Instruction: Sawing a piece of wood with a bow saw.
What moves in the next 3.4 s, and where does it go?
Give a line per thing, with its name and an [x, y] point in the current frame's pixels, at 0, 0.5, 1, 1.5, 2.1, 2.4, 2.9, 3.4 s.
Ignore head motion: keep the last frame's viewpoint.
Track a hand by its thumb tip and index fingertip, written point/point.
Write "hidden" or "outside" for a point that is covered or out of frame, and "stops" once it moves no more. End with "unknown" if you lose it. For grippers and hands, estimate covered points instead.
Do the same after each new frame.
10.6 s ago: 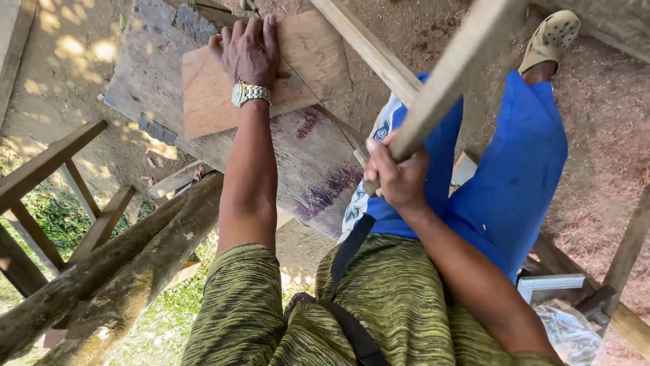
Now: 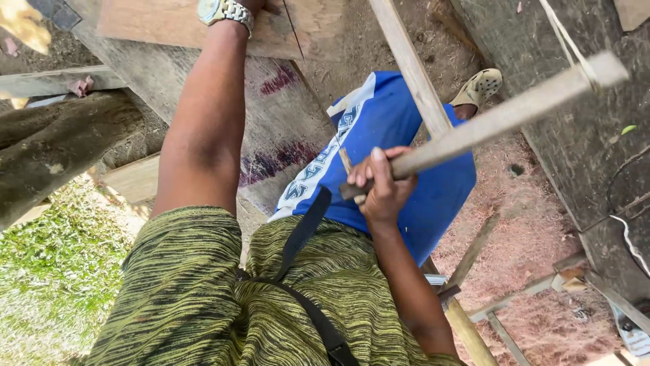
wooden bow saw: [416, 81] [433, 134] [407, 96] [403, 69] [413, 97] [377, 43] [430, 65] [567, 123]
reddish plywood board: [188, 20] [188, 20] [188, 20] [188, 20] [188, 20] [188, 20] [188, 20] outside
right hand: [377, 152]/[386, 156] [404, 259]/[423, 256] [366, 186]/[382, 188] [360, 175]/[373, 177] [375, 203]/[391, 200] [341, 141]/[349, 149] [379, 172]/[388, 174] [486, 224]/[488, 235]

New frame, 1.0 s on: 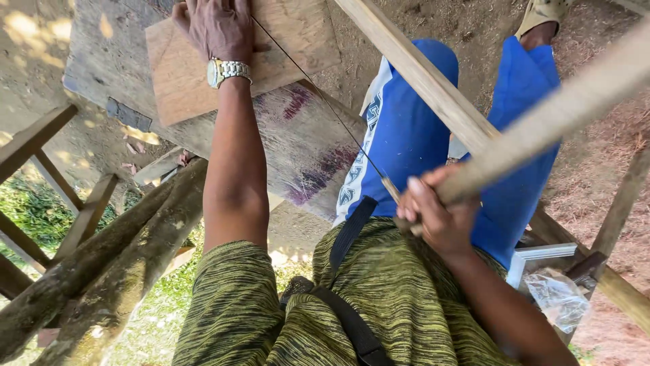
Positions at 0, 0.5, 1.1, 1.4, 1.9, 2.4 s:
wooden bow saw: [421, 81] [401, 61] [427, 80] [371, 49] [426, 44] outside
reddish plywood board: [203, 69] [203, 69] [203, 69] [203, 69] [203, 69] [280, 53]
left hand: outside outside outside outside outside [254, 38]/[231, 19]
right hand: [416, 183]/[432, 180] [402, 178]/[414, 175] [430, 198]/[445, 190] [377, 150]/[387, 154] [420, 167]/[431, 166] [598, 173]/[608, 185]

